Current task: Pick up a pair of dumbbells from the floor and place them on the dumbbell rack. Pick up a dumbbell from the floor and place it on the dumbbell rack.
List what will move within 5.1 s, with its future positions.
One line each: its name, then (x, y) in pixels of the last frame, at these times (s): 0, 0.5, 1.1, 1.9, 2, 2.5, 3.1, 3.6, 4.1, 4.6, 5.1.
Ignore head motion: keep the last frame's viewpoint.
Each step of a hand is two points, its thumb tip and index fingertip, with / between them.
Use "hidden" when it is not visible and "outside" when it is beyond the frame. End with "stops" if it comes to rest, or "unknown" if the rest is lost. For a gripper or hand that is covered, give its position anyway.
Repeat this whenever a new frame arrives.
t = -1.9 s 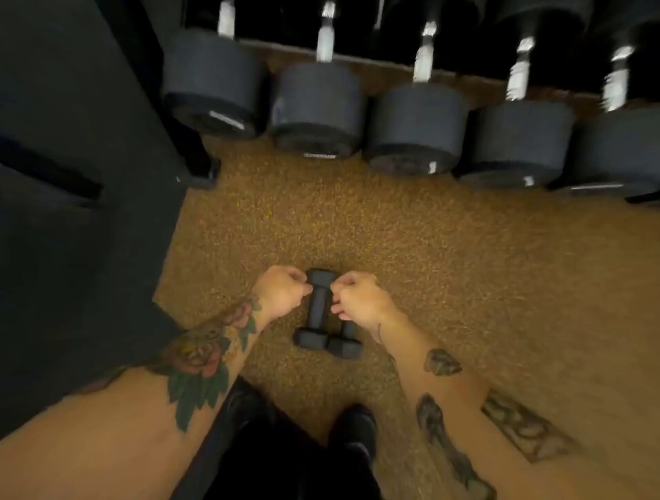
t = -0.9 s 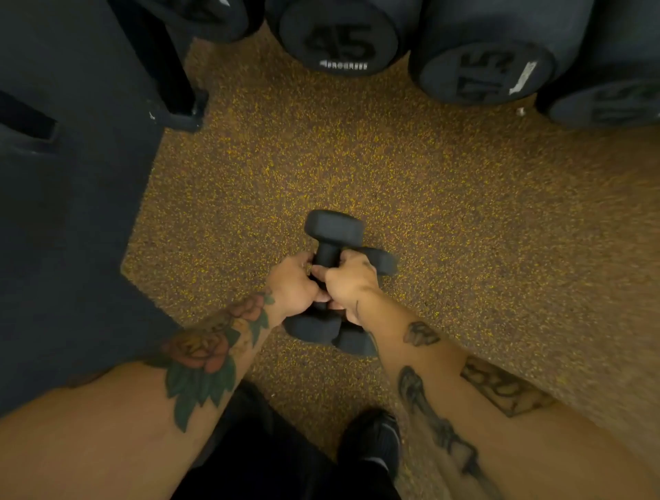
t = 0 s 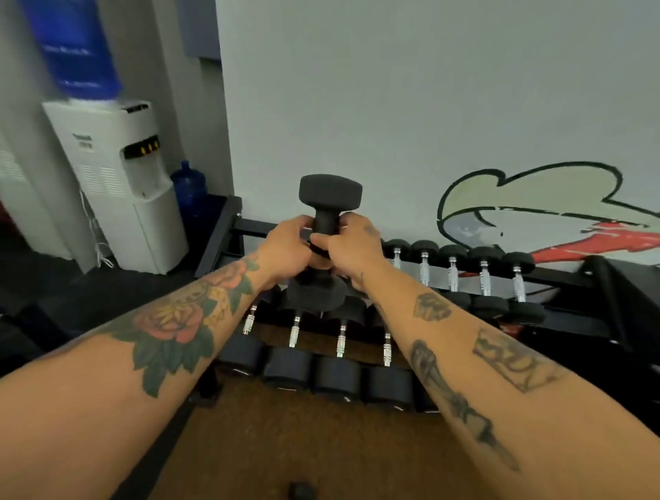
small black hex dumbbell: (324, 242) (306, 237) (300, 242) (303, 255) (302, 255) (301, 248) stops
small black hex dumbbell: (301, 492) (301, 492) (301, 492) (301, 492) (301, 492) (301, 492) (301, 492) (301, 492) outside (299, 429) (312, 223)
left hand: (332, 269)/(325, 233) (307, 254)/(308, 230) (300, 241)/(300, 234) (301, 251)/(303, 246) (303, 250)/(303, 246) (307, 238)/(299, 233) (327, 356)/(314, 353) (299, 482)/(295, 487) outside (310, 422)/(307, 424) (324, 212)/(319, 219)
right hand: (310, 237)/(325, 230) (297, 229)/(305, 224) (293, 232)/(301, 236) (297, 242)/(307, 246) (296, 241)/(307, 246) (303, 232)/(311, 240) (321, 356)/(328, 366) (313, 486)/(316, 497) outside (287, 433)/(293, 433) (299, 230)/(308, 228)

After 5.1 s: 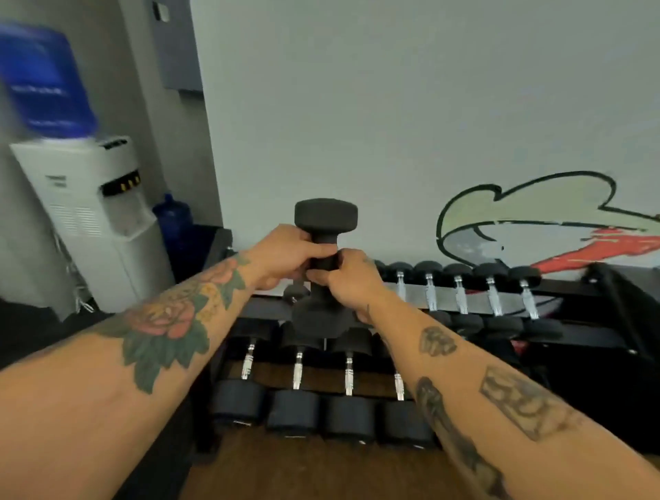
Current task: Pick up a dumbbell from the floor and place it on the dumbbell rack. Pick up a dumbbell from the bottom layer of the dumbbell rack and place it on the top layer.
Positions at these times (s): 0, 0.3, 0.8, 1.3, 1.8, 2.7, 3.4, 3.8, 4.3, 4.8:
small black hex dumbbell: (324, 268) (303, 219) (268, 239) (272, 258) (274, 268) stops
left hand: (335, 252)/(328, 259) (317, 198)/(315, 200) (278, 233)/(279, 237) (278, 258)/(277, 263) (278, 263)/(275, 271) (395, 213)/(387, 223) (477, 228)/(473, 236) (517, 212)/(517, 215) (595, 281)/(594, 281) (574, 359)/(574, 360)
right hand: (306, 273)/(315, 268) (286, 221)/(299, 219) (263, 248)/(271, 248) (264, 268)/(272, 272) (268, 274)/(278, 281) (407, 228)/(414, 226) (493, 230)/(494, 230) (523, 245)/(520, 248) (596, 305)/(594, 308) (561, 362)/(558, 367)

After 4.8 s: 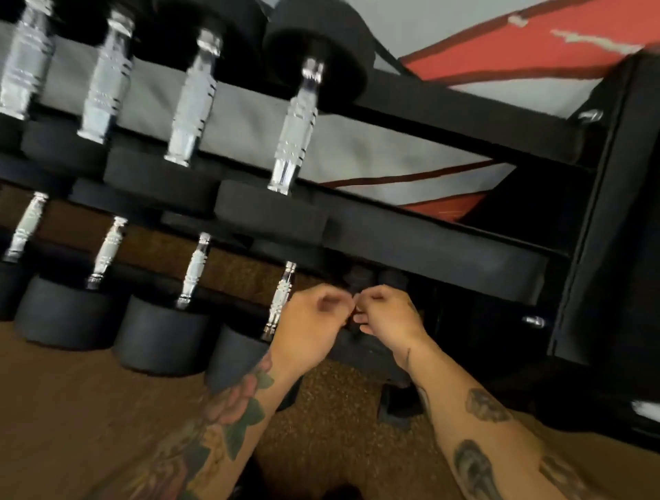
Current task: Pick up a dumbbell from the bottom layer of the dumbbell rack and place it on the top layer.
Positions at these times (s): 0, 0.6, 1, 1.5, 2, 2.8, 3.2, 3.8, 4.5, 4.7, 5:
small black hex dumbbell: (357, 294) (351, 307) (353, 310) (255, 368) outside hidden hidden outside outside outside outside
left hand: (349, 304)/(355, 303) (353, 315)/(346, 299) (355, 323)/(350, 303) (257, 383)/(262, 343) unknown
right hand: (356, 293)/(351, 299) (344, 294)/(346, 297) (344, 297)/(346, 300) (228, 354)/(244, 332) outside unknown

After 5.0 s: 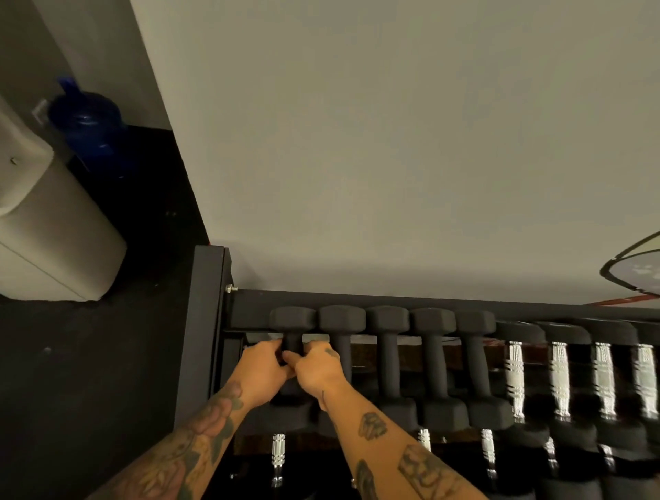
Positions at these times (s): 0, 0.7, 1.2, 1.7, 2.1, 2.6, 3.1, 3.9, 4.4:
left hand: (296, 369)/(294, 363) (639, 281)/(615, 256) outside outside outside outside outside/(642, 413) outside outside
right hand: (285, 352)/(291, 360) (529, 358)/(504, 360) outside outside outside outside (645, 410)/(636, 408) outside outside

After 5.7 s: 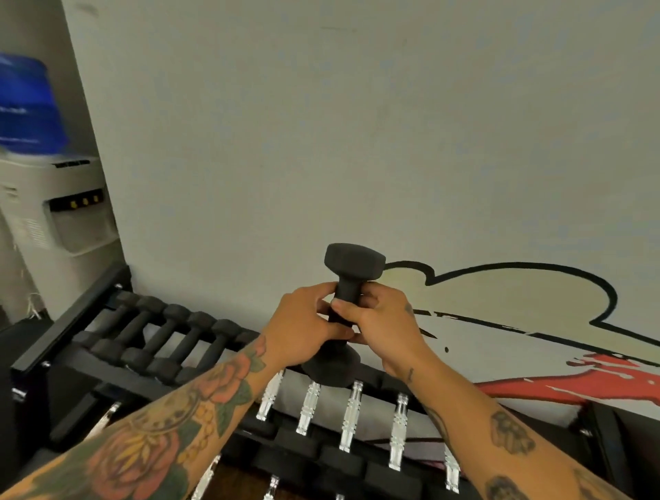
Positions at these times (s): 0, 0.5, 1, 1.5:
small black hex dumbbell: (343, 313) (210, 274) (115, 267) (84, 291)
left hand: (355, 331)/(355, 293) (211, 285)/(220, 262) (105, 273)/(125, 259) (74, 293)/(91, 284)
right hand: (335, 301)/(337, 291) (205, 265)/(210, 259) (116, 261)/(125, 261) (84, 288)/(95, 290)

